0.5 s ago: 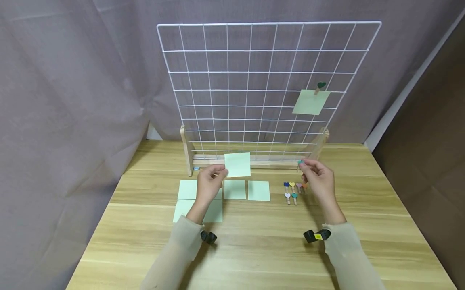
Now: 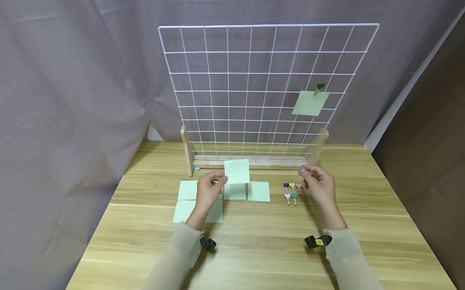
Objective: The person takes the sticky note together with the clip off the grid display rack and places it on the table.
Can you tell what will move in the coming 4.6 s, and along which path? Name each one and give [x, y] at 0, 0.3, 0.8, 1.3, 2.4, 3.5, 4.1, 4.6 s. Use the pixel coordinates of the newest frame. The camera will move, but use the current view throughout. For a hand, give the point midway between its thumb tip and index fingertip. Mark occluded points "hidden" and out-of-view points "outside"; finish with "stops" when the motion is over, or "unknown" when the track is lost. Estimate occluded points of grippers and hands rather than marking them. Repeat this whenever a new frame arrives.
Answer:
light green sticky note: [237, 172] [237, 176] [237, 182] [237, 187] [237, 199] [236, 210] stops
teal heart clip: [300, 172] [300, 175] [301, 183] [302, 187] [300, 193] [301, 198] stops
left hand: [234, 175] [235, 180] [235, 186] [234, 191] [234, 201] [233, 209] [236, 212] [234, 214]
right hand: [308, 168] [308, 171] [310, 180] [310, 184] [308, 189] [307, 193] stops

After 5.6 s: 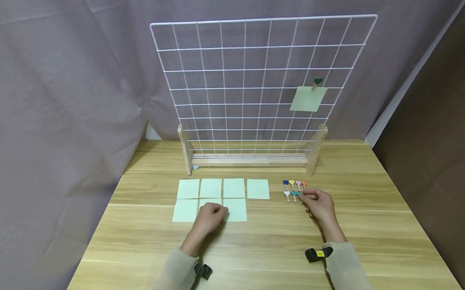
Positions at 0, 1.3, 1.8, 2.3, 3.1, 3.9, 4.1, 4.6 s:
left hand: [233, 213] [248, 192] [251, 173] [256, 163] [263, 147] [273, 136] [275, 133] [282, 121]
right hand: [308, 193] [304, 172] [316, 155] [315, 141] [319, 116] [325, 93] [328, 88] [329, 77]

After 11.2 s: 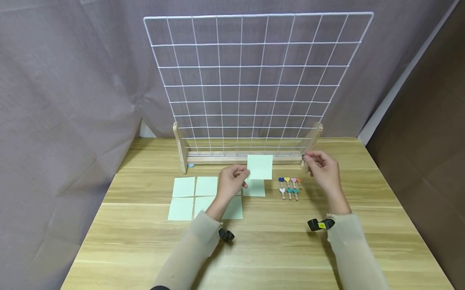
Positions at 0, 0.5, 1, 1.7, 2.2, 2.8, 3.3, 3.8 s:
light green sticky note: [259, 167] [261, 177] [258, 181] [259, 192] [260, 198] [259, 205] [259, 208] [259, 211]
dark green heart clip: [304, 160] [304, 172] [302, 179] [302, 186] [302, 189] [302, 192] stops
left hand: [256, 169] [258, 179] [256, 183] [257, 194] [257, 200] [257, 204] [258, 208] [260, 210]
right hand: [313, 156] [313, 168] [310, 174] [309, 181] [309, 183] stops

